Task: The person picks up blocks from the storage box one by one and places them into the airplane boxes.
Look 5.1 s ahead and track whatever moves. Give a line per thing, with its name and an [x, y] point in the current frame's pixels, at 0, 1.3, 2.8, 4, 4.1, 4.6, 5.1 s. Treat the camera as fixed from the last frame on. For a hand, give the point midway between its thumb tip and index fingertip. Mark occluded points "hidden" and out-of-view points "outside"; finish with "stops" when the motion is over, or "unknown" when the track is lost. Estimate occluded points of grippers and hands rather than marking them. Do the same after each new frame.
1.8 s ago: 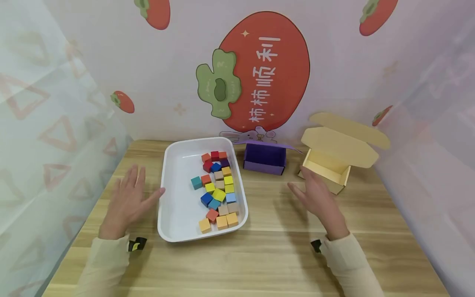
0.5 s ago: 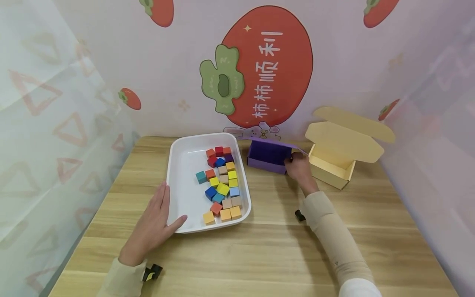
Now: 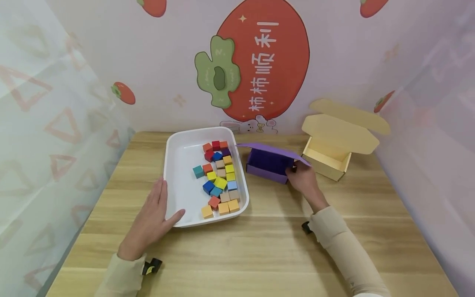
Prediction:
purple cardboard box: [270, 163] [272, 172] [280, 174] stops
right hand: [292, 172] [299, 172] [319, 180] [294, 220] [285, 226] [236, 203] [222, 185]

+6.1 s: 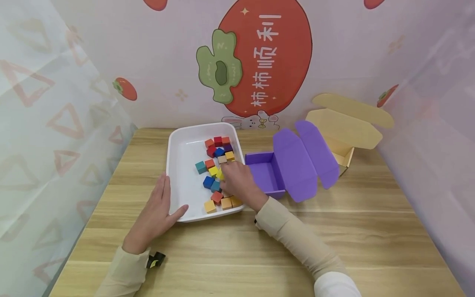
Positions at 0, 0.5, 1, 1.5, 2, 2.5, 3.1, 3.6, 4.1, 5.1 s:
yellow block: [220, 175] [244, 159] [252, 165] stops
right hand: [222, 177] [245, 166] [252, 169] [254, 169] [253, 171] [251, 167] [233, 169] [216, 187] [214, 192] [216, 185]

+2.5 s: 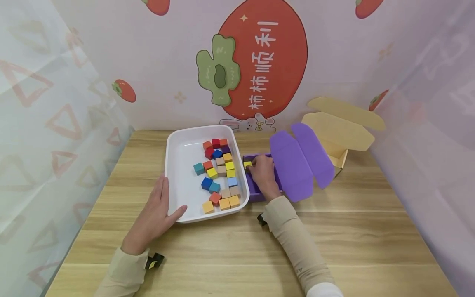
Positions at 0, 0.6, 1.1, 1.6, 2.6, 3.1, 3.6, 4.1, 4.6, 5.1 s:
teal block: [215, 188] [215, 188] [215, 188] [213, 187] [216, 182] [241, 164] [254, 168] [251, 174] stops
right hand: [249, 168] [231, 170] [214, 187] [212, 192] [215, 186] [240, 166] [253, 172] [250, 178] [251, 175] [232, 176]

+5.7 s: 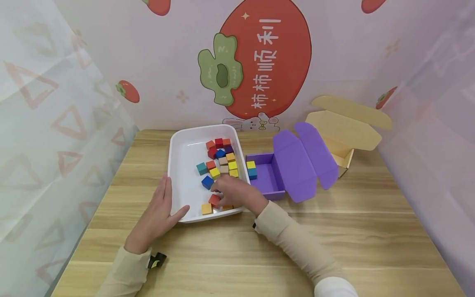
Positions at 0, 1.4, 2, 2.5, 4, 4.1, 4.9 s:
red-orange block: [215, 200] [256, 170] [255, 178] stops
dark blue block: [208, 183] [208, 183] [208, 183] [208, 183] [207, 182] [208, 181] [259, 159]
right hand: [212, 203] [255, 173] [256, 183] [256, 181] [207, 184] [208, 183] [258, 165]

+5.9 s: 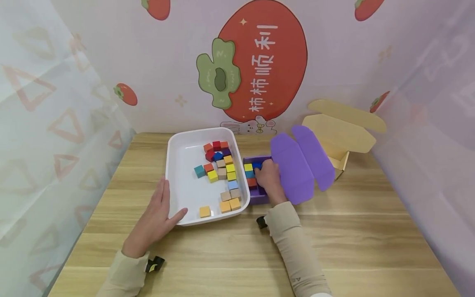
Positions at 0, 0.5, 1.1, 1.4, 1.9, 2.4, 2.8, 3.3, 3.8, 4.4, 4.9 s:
natural wood block: [226, 196] [226, 196] [226, 196] [223, 195] [237, 170] [262, 158] hidden hidden hidden [265, 166] [265, 166]
right hand: [258, 172] [236, 172] [221, 196] [221, 198] [237, 175] [266, 155] [266, 153] [261, 160] [259, 161] [219, 202] [219, 207]

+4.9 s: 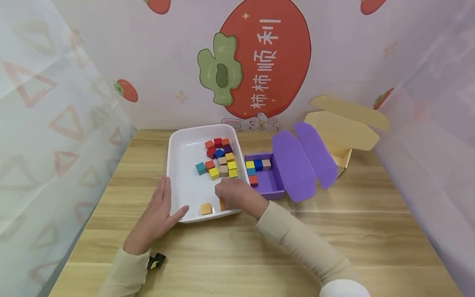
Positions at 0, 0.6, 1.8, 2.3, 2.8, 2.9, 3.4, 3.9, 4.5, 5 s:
light orange block: [223, 205] [247, 168] [259, 173] stops
light orange block: [236, 202] [236, 202] [236, 202] [236, 202] [234, 203] [233, 203] [231, 204] [238, 185] hidden hidden
right hand: [221, 205] [247, 175] [261, 170] [232, 189] [232, 205] [232, 205] [230, 204] [237, 189] [268, 159] [263, 158]

